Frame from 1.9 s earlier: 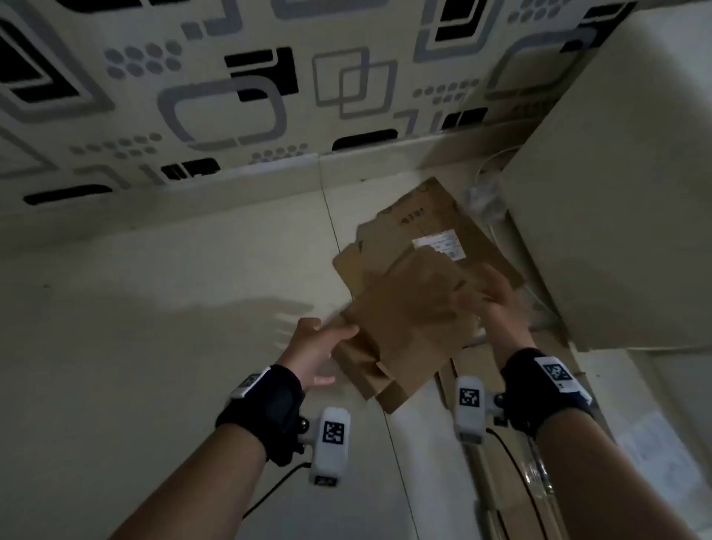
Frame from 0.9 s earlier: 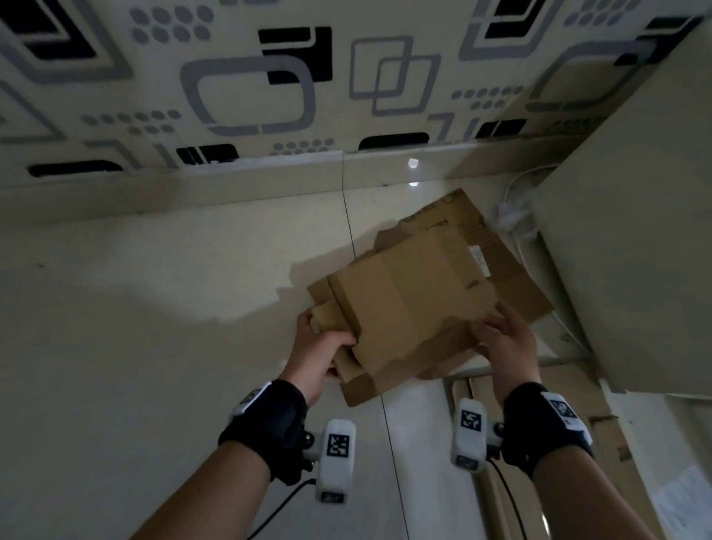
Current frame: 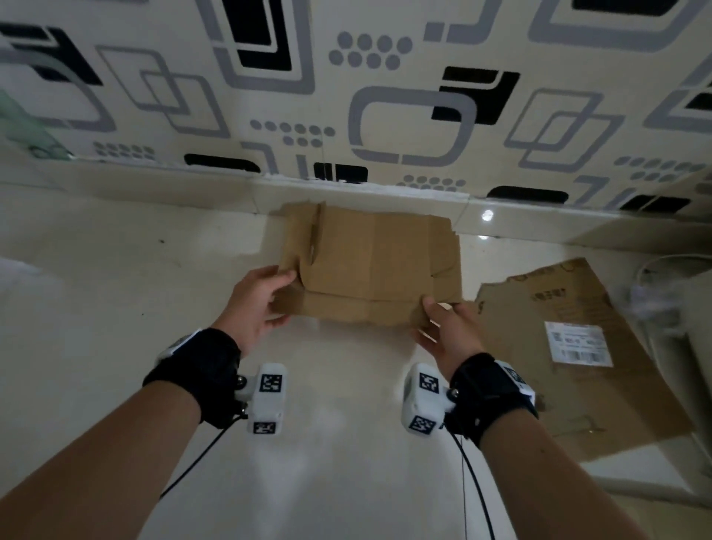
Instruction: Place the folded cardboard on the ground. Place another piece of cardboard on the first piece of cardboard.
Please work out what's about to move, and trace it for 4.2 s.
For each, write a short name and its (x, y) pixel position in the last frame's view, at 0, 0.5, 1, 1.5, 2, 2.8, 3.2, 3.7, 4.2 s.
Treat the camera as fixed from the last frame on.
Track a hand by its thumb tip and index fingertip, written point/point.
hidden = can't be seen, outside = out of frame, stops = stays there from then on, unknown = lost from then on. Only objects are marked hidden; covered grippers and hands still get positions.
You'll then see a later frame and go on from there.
flattened cardboard with white shipping label: (567, 359) (567, 359) (567, 359) (567, 359) (567, 359) (561, 367) (572, 374) (522, 330) (430, 290)
left hand: (297, 272)/(293, 267) (301, 302)/(288, 285) (305, 304)/(277, 280) (373, 291)/(354, 276) (496, 332)/(486, 325) (457, 326)/(441, 287) (469, 315)/(469, 309) (437, 278)/(424, 262) (366, 284)/(360, 268)
right hand: (424, 302)/(427, 298) (412, 300)/(416, 296) (413, 301)/(438, 290) (493, 309)/(526, 291) (606, 372)/(646, 368) (656, 408)/(669, 411) (691, 422)/(699, 410) (629, 390)/(637, 380) (496, 371)/(511, 345)

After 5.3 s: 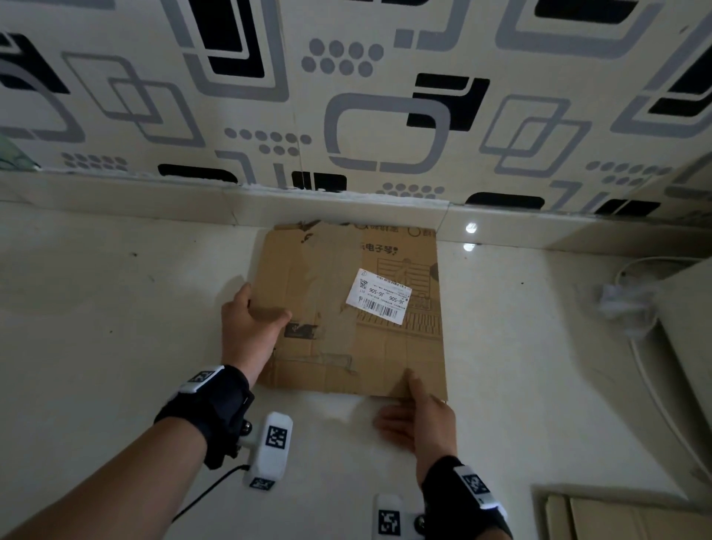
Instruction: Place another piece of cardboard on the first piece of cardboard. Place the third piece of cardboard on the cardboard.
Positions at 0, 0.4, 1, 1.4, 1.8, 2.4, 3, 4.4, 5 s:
flattened cardboard box with QR code: (623, 520) (623, 520) (623, 520) (623, 520) (623, 520) outside outside (462, 349) (359, 293)
left hand: (296, 306)/(262, 284) (290, 284)/(265, 256) (487, 302)/(486, 282) (615, 427)/(603, 392) (664, 539)/(631, 476) outside/(613, 494) outside/(589, 474) (393, 292)/(374, 294) (287, 271)/(270, 273)
right hand: (408, 375)/(395, 397) (441, 373)/(405, 412) (588, 412)/(541, 431) (661, 479)/(674, 486) outside outside outside (558, 393)/(589, 381) (450, 311)/(472, 284)

